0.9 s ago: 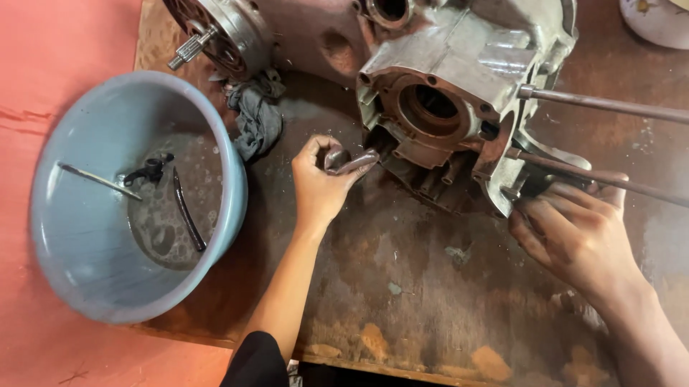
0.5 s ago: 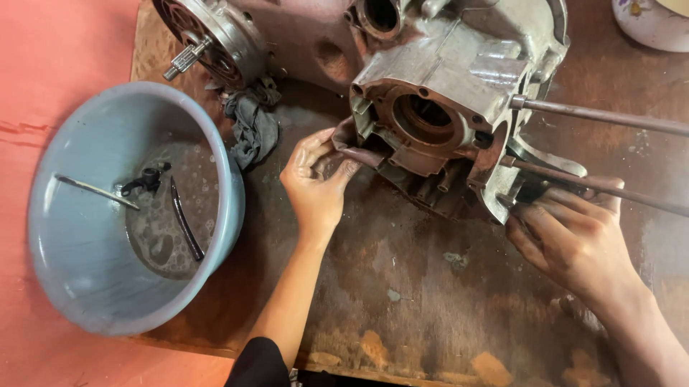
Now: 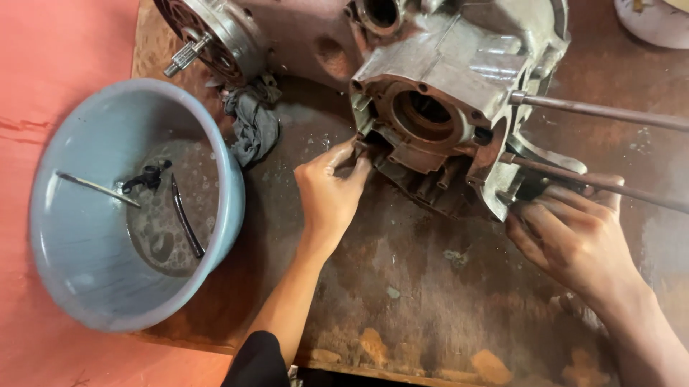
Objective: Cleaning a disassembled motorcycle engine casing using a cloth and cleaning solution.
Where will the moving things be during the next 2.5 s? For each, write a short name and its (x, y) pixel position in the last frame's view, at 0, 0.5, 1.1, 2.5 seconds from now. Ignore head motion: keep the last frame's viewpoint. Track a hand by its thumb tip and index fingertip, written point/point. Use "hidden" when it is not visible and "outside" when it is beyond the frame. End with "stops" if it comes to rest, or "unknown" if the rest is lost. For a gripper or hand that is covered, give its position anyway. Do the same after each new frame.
small dirty brownish cleaning cloth: (351, 159) (359, 156) (351, 156) (352, 112)
left hand: (363, 156)/(357, 133) (365, 153)/(364, 135) (358, 162)/(359, 136) (369, 100)/(358, 80)

